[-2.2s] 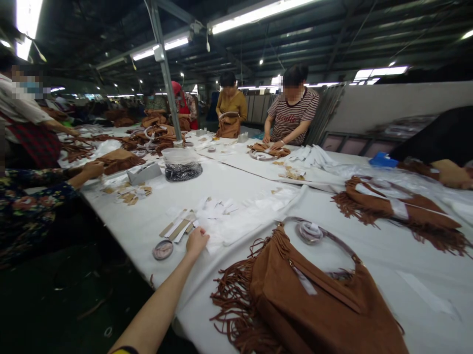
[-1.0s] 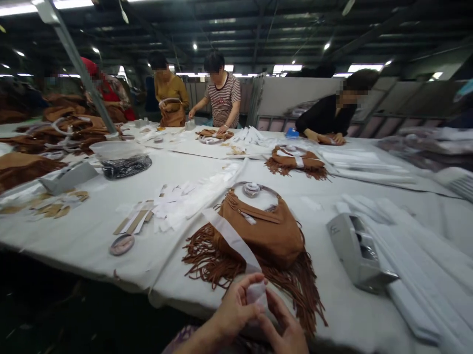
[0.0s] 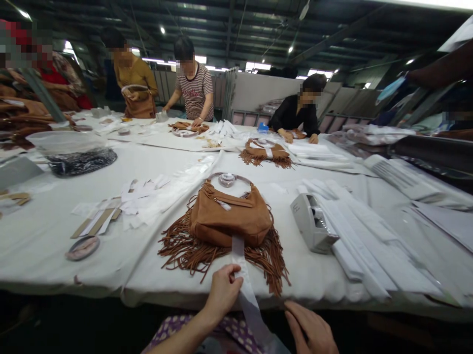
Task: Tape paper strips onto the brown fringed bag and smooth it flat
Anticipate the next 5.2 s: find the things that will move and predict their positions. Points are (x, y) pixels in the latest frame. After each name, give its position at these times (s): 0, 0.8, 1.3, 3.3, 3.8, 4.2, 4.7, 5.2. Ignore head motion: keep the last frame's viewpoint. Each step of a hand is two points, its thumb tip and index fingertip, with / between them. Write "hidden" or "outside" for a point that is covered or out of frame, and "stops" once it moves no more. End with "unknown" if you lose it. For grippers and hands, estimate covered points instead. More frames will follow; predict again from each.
long white paper strip: (244, 280) (233, 265) (230, 265) hidden hidden (224, 297) (229, 288) (236, 283)
left hand: (239, 278)/(242, 269) (214, 248)/(215, 248) (217, 236)/(216, 242) (226, 189)/(229, 192) (231, 200)/(230, 200) (230, 199)/(228, 200) (231, 199)/(228, 200) (230, 192)/(229, 194)

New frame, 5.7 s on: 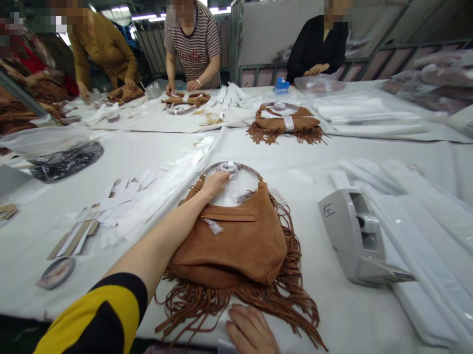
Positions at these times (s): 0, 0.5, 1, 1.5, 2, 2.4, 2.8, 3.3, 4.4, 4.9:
brown fringed suede bag: (231, 244) (231, 244) (231, 244) (231, 244) (231, 244) (226, 252) (218, 251) (221, 244) stops
left hand: (228, 179)/(229, 180) (229, 175)/(228, 177) (191, 231)/(189, 218) (197, 304)/(199, 296) (179, 301)/(182, 297) (244, 244)/(234, 250) (279, 249)/(268, 248) (262, 241)/(255, 243) (263, 248)/(256, 244) (270, 243)/(264, 254)
right hand: (240, 335)/(228, 328) (234, 336)/(224, 325) (242, 348)/(218, 334) (267, 311)/(272, 297) (285, 329)/(282, 313) (298, 265)/(290, 254) (295, 263)/(283, 250) (272, 230)/(280, 256) (291, 245)/(290, 268) (294, 253)/(287, 272)

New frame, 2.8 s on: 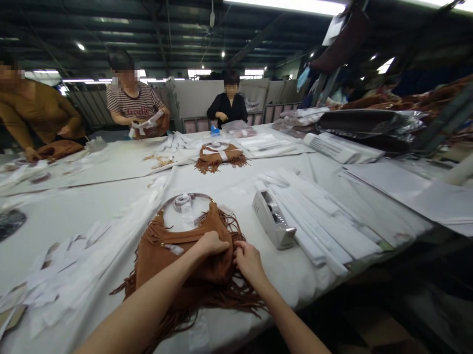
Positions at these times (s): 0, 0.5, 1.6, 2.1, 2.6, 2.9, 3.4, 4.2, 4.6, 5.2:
brown fringed suede bag: (185, 267) (186, 261) (186, 263) (186, 258) (188, 261) (191, 261) (181, 260) (190, 258) (195, 252) (198, 253)
left hand: (228, 243)/(221, 245) (215, 241)/(211, 246) (220, 250)/(215, 249) (222, 241)/(220, 252) (222, 252)/(219, 255) (220, 247)/(216, 249) (129, 265)/(133, 263) (150, 268)/(147, 275) (158, 267)/(145, 271) (163, 263)/(156, 265)
right hand: (240, 248)/(232, 243) (221, 231)/(230, 247) (235, 237)/(239, 254) (238, 241)/(237, 258) (227, 243)/(234, 254) (234, 243)/(238, 254) (187, 237)/(194, 238) (156, 255)/(160, 257) (158, 257)/(162, 253) (161, 252)/(157, 256)

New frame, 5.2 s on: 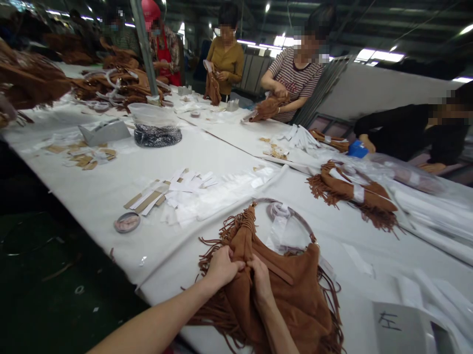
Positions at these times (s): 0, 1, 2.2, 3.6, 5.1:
brown fringed suede bag: (275, 293) (257, 286) (254, 288) (257, 291) (259, 292)
left hand: (241, 265)/(234, 260) (221, 256)/(214, 254) outside (318, 342)/(313, 340) (299, 302)/(301, 295)
right hand: (249, 259)/(242, 257) (269, 288)/(267, 293) outside/(320, 353) (326, 339)/(322, 344) (315, 319)/(316, 349)

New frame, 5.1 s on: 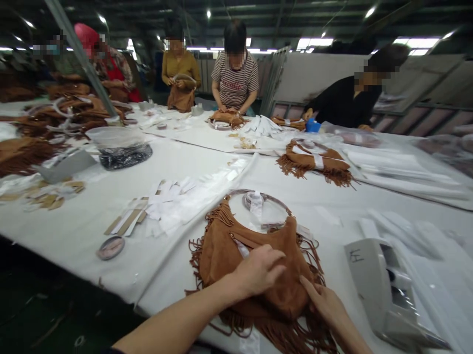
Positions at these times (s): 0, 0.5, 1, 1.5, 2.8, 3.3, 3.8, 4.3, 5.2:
brown fringed suede bag: (250, 267) (251, 267) (252, 268) (253, 269) (253, 268) (252, 269) (249, 269) (252, 271) (250, 280)
left hand: (278, 261)/(280, 256) (211, 246)/(206, 251) (210, 240)/(205, 249) (204, 243)/(200, 247) (208, 236)/(204, 238) (205, 237)/(200, 236) (205, 238)/(202, 234) (215, 256)/(221, 250) (209, 283)/(205, 287)
right hand: (300, 274)/(306, 298) (269, 256)/(270, 261) (301, 274)/(311, 304) (315, 281)/(315, 304) (311, 272)/(310, 275) (311, 273)/(312, 277) (310, 273)/(313, 275) (278, 312)/(281, 292) (284, 323)/(290, 337)

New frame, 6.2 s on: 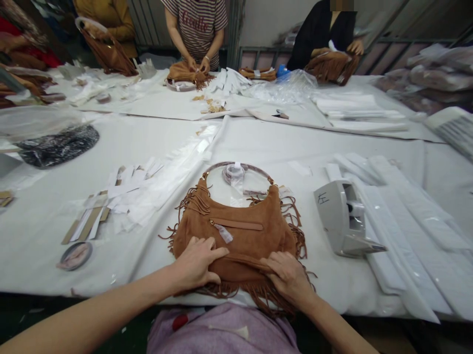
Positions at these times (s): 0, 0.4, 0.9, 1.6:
left hand: (218, 282)/(225, 257) (223, 279)/(234, 258) (210, 263)/(203, 261) (191, 264)/(195, 263)
right hand: (267, 266)/(260, 263) (247, 276)/(239, 266) (262, 270)/(269, 271) (272, 274)/(272, 272)

